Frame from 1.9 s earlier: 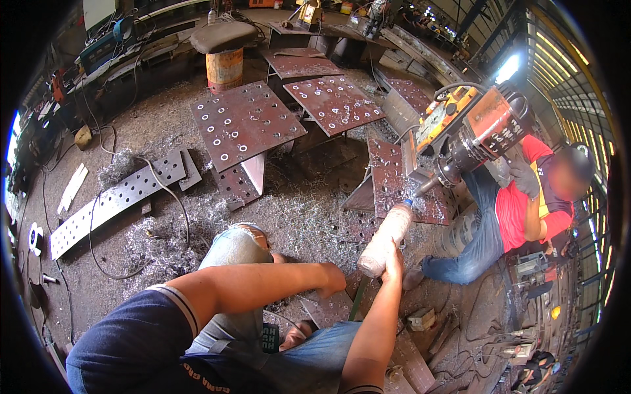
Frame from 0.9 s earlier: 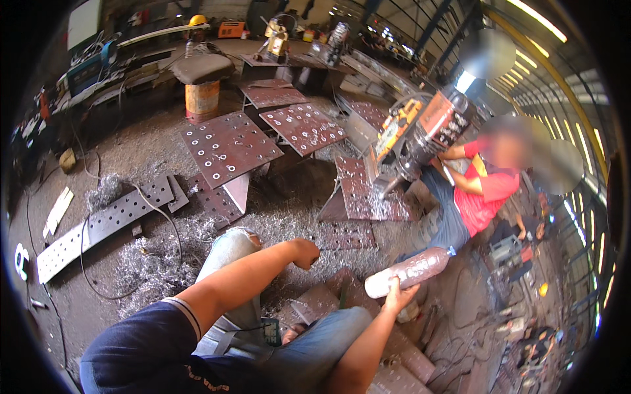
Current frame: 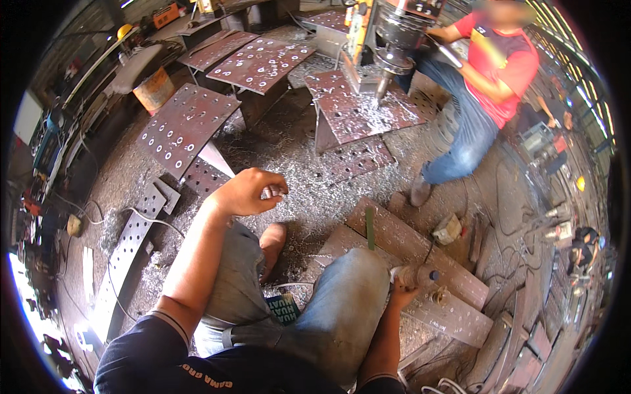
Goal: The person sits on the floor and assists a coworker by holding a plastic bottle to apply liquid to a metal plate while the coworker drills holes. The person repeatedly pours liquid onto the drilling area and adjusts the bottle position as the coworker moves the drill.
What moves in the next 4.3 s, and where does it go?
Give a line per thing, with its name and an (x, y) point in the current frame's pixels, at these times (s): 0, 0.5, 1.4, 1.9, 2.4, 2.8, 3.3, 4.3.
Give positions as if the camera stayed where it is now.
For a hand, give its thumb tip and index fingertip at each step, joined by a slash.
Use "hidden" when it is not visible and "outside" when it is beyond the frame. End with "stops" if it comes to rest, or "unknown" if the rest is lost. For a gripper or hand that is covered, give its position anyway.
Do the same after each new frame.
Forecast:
clear plastic bottle with blue cap: (412, 278) (420, 292) stops
flat green strip: (370, 227) (372, 229) (421, 142) (398, 130) (375, 133) (372, 121) (327, 118) (338, 106)
cigarette: (273, 192) (300, 208) (306, 208) (306, 203) (306, 198) hidden hidden hidden
left hand: (276, 199)/(282, 191) (296, 213)/(300, 207) (303, 213)/(306, 206) (304, 206)/(308, 201) (304, 206)/(309, 198) (306, 205)/(310, 200) (312, 221)/(316, 218) (324, 238)/(328, 234)
right hand: (396, 277)/(413, 279) (362, 260)/(377, 256) (415, 178)/(419, 177) (408, 153)/(409, 149) (387, 166)/(389, 161) (381, 151)/(385, 156) (345, 144)/(349, 158) (353, 129)/(355, 141)

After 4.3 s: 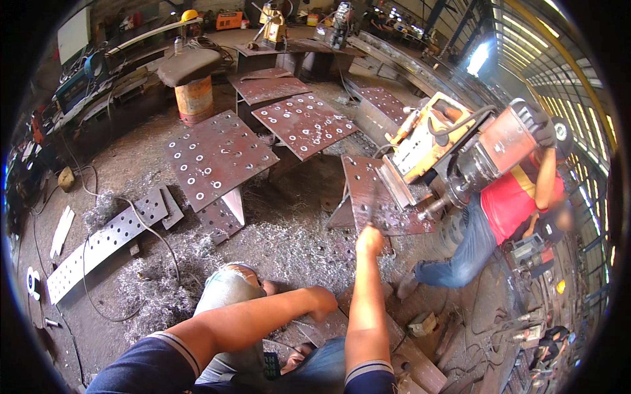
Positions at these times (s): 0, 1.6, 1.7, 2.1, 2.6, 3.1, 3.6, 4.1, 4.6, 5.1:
flat green strip: (375, 203) (355, 319) stops
cigarette: hidden hidden hidden hidden hidden (331, 275) outside hidden hidden hidden
left hand: (322, 317)/(326, 313) (310, 306)/(313, 302) (311, 305)/(313, 301) (312, 291)/(315, 289) (299, 281)/(307, 274) (333, 283)/(341, 275) outside unknown
right hand: (376, 224)/(374, 234) (365, 336)/(366, 336) (369, 336)/(370, 336) (385, 345)/(389, 343) (411, 343)/(419, 342) (329, 293)/(335, 294) (311, 302)/(323, 291) (307, 306)/(314, 303) stops

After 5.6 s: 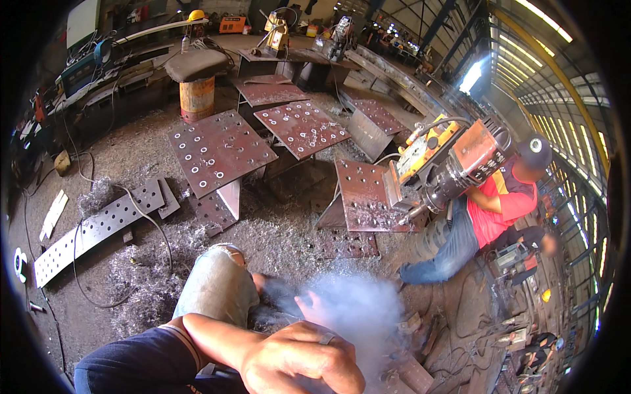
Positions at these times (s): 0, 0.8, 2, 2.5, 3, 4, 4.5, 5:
clear plastic bottle with blue cap: (386, 361) (386, 361) (386, 361) (386, 361) (386, 361) (402, 339) (390, 273) (373, 249)
left hand: outside (391, 373)/(363, 393) (297, 275)/(292, 264) (309, 232)/(309, 217) (282, 234)/(280, 225) (298, 260)/(297, 248) (318, 277)/(319, 265) (307, 268)/(306, 259)
right hand: (298, 298)/(307, 294) (295, 299)/(304, 295) (352, 289)/(350, 290) (415, 318)/(415, 317) (393, 368)/(398, 373) (401, 333)/(394, 329) (413, 267)/(393, 259) (385, 241)/(370, 240)

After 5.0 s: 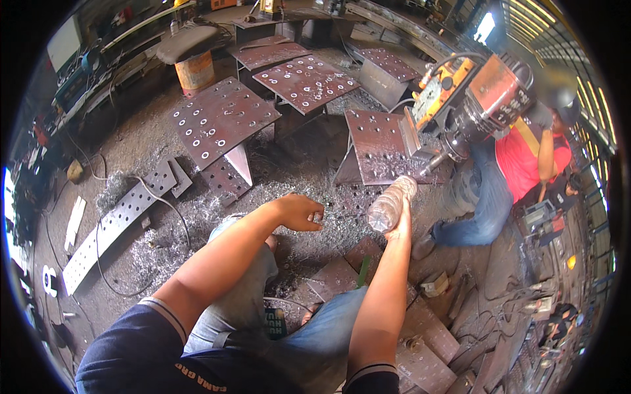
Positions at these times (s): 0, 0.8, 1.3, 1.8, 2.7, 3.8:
clear plastic bottle with blue cap: (391, 204) (393, 206) (393, 187) (382, 176) (386, 200) (397, 188)
left hand: (320, 229)/(319, 219) (318, 235)/(319, 224) (330, 220)/(329, 209) (371, 200)/(349, 184) (374, 204)/(361, 190) (377, 209)/(368, 191)
right hand: (406, 194)/(391, 194) (400, 196)/(394, 203) (389, 190)/(401, 188) (378, 182)/(393, 180) (391, 193)/(377, 194) (395, 194)/(391, 198)

